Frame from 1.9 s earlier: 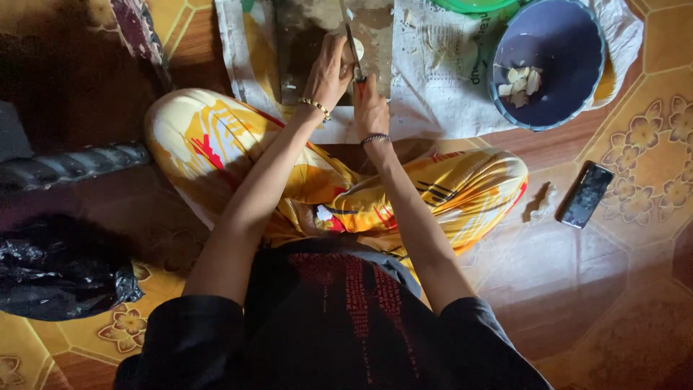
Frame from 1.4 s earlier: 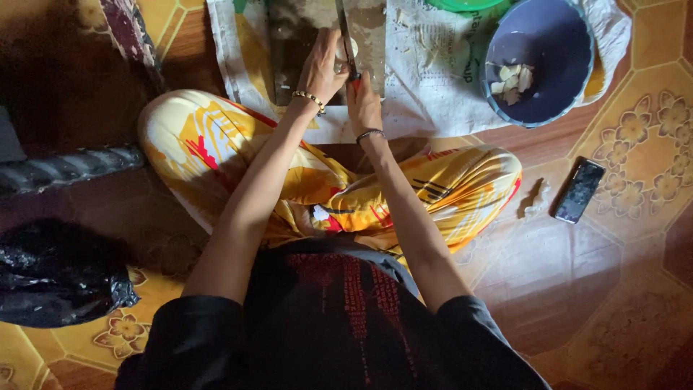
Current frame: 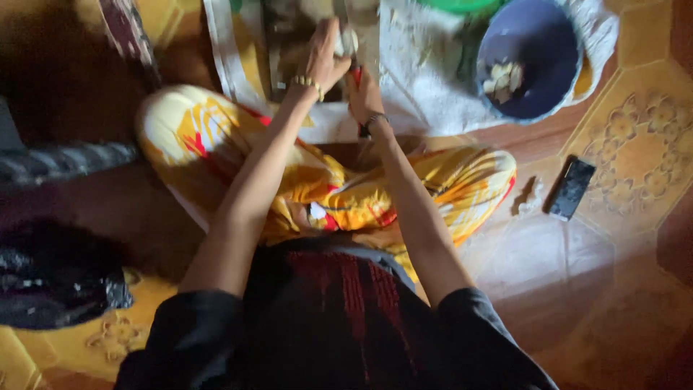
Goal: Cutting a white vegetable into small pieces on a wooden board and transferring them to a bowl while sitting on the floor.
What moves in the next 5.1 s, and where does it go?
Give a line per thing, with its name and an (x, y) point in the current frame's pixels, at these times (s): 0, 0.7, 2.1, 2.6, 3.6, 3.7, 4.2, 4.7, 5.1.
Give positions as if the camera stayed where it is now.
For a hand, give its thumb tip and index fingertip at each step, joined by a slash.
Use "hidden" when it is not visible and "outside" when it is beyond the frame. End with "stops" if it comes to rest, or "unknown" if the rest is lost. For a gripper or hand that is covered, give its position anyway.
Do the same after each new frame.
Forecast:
knife with red and black handle: (353, 56) (403, 69) (436, 82) (435, 83) (396, 81) (398, 79) (419, 65) (405, 44) outside
peeled white vegetable chunk: (340, 43) (333, 49) hidden (324, 29) stops
peeled white vegetable chunk: hidden (359, 59) (359, 59) (373, 38) (414, 48) (408, 44) (413, 31) (410, 26) (384, 39)
left hand: (346, 55)/(340, 16) (343, 63)/(340, 40) (343, 51)/(353, 32) (378, 52)/(377, 24) (395, 55)/(409, 16) (390, 49)/(408, 18) (399, 38)/(395, 12) outside/(415, 29) (358, 13)/(389, 35)
right hand: (349, 76)/(352, 78) (390, 86)/(395, 93) (421, 91)/(421, 90) (419, 107)/(432, 88) (393, 107)/(398, 72) (393, 106)/(401, 71) (420, 95)/(419, 65) (423, 75)/(415, 53) (464, 11)/outside

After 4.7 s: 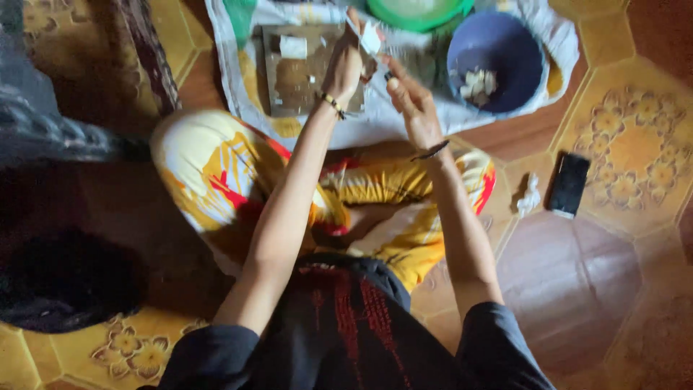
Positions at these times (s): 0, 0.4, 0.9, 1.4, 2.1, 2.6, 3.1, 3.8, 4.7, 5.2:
knife with red and black handle: (374, 56) outside (446, 2) (506, 84) (348, 62) (358, 74) (484, 65) (352, 95) (334, 83) (335, 86)
peeled white vegetable chunk: (369, 39) (352, 55) (332, 55) (329, 70) (351, 80) (318, 52) (290, 28) (326, 80) (325, 71) (324, 72)
left hand: (350, 16)/(383, 42) (328, 31)/(361, 49) (307, 18)/(354, 23) (307, 44)/(332, 40) (341, 64)/(359, 69) (331, 66)/(342, 67) (316, 34)/outside (316, 80)/(325, 70) (313, 82)/(323, 72) (317, 84)/(324, 79)
right hand: (392, 84)/(385, 65) (427, 23)/(425, 6) (458, 13)/(436, 31) (505, 108)/(489, 107) (375, 108)/(366, 81) (364, 104)/(360, 82) (488, 74)/(471, 78) (355, 115)/(363, 120) (338, 106)/(348, 108) (341, 117)/(351, 120)

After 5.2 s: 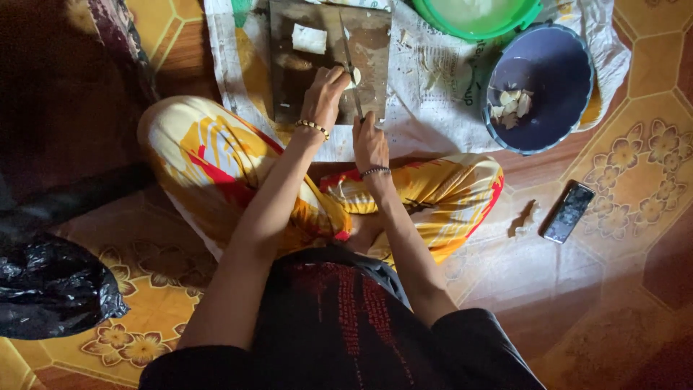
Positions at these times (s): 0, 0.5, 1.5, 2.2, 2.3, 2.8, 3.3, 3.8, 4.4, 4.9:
knife with red and black handle: (354, 87) (357, 82) (353, 91) (364, 80) (377, 86) (409, 93) (420, 75) (399, 79) (401, 97) (387, 98)
left hand: (340, 87)/(349, 83) (340, 84)/(348, 76) (338, 85)/(343, 81) (335, 93)/(346, 70) (333, 88)/(345, 65) (351, 91)/(364, 63) (359, 93)/(369, 66) (360, 92)/(370, 65) (344, 57)/(362, 47) (335, 57)/(366, 50)
right hand: (358, 119)/(366, 124) (360, 110)/(371, 108) (357, 119)/(367, 119) (365, 108)/(370, 111) (373, 112)/(377, 123) (377, 112)/(395, 115) (389, 84)/(406, 81) (374, 94)/(395, 94) (388, 118)/(394, 120) (375, 128)/(381, 124)

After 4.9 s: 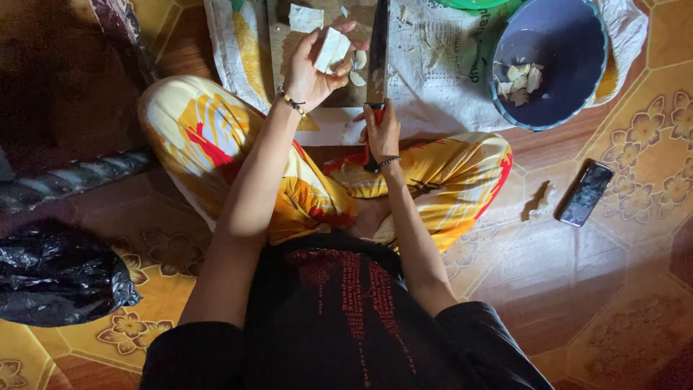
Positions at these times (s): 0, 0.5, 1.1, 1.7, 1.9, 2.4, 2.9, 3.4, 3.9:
knife with red and black handle: (378, 76) (361, 75) (366, 71) (353, 75) (352, 77) (353, 77) (351, 76) (352, 68) (349, 80)
peeled white vegetable chunk: (331, 51) (337, 42) (341, 60) (347, 60) (346, 59) (345, 58) (343, 59) (342, 57) (342, 65)
left hand: (319, 32)/(352, 23) (351, 60)/(336, 12) (327, 60)/(339, 50) (336, 66)/(344, 54) (335, 66)/(344, 56) (339, 64)/(344, 59) (337, 64)/(342, 57) (338, 64)/(341, 57) (336, 71)/(342, 60)
right hand: (366, 108)/(373, 103) (359, 105)/(368, 101) (367, 101)/(376, 97) (355, 108)/(364, 112) (356, 111)/(366, 110) (354, 111)/(363, 113) (355, 111)/(367, 107) (358, 104)/(372, 101) (350, 111)/(360, 110)

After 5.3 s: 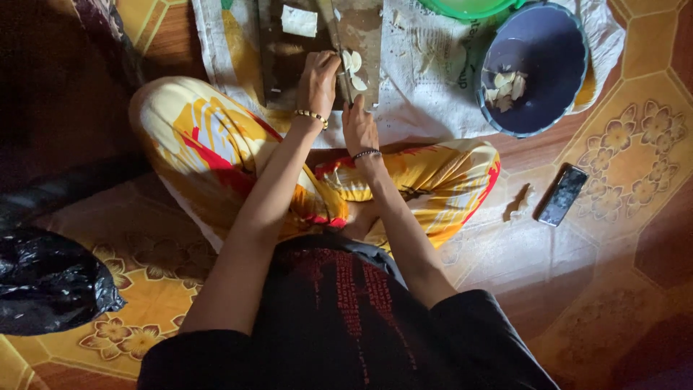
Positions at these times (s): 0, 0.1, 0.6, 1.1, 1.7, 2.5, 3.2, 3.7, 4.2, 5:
knife with red and black handle: (342, 74) (341, 72) (343, 72) (397, 104) (397, 113) (400, 109) (389, 110) (373, 106) (390, 111) (395, 109)
peeled white vegetable chunk: (299, 22) (299, 22) (299, 22) (299, 22) (299, 22) (299, 22) (299, 22) (299, 22) (299, 22) (355, 32)
peeled white vegetable chunk: (339, 65) (338, 66) (338, 67) (338, 67) (337, 71) (352, 72) hidden hidden hidden hidden
bunch of white vegetable slices: (354, 68) (354, 68) (354, 68) (354, 68) (354, 68) (357, 79) (469, 50) (495, 96) (506, 94) (506, 94)
left hand: (333, 71)/(342, 60) (331, 69)/(340, 60) (330, 71)/(342, 60) (327, 77)/(337, 39) (340, 75)/(341, 68) (356, 87)/(360, 51) (468, 60)/(470, 54) (476, 117)/(487, 110) unknown
right hand: (347, 105)/(359, 101) (345, 104)/(360, 95) (346, 107)/(356, 105) (395, 126)/(390, 134) (393, 133)/(387, 138) (395, 130)/(389, 135) (384, 132)/(380, 129) (389, 131)/(388, 121) (384, 134)/(379, 136) (388, 129)/(384, 130)

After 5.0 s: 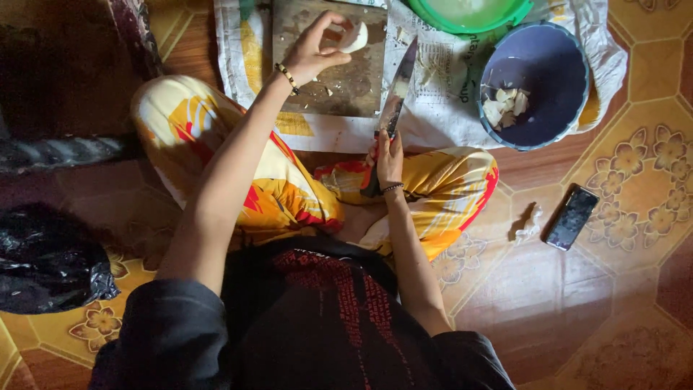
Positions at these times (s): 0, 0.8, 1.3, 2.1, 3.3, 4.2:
knife with red and black handle: (391, 113) (388, 110) (389, 110) (388, 110) (387, 112) (381, 101)
peeled white vegetable chunk: (353, 37) (352, 28) (347, 22) (355, 18) (346, 14) (349, 64)
left hand: (348, 58)/(347, 25) (359, 59)/outside (334, 20)/outside (355, 33)/outside (321, 13)/(353, 24) (340, 72)/(345, 53)
right hand: (384, 131)/(381, 133) (383, 128)/(380, 131) (383, 128)/(381, 132) (382, 128)/(380, 132) (382, 129)/(378, 133) (379, 118)/(377, 125)

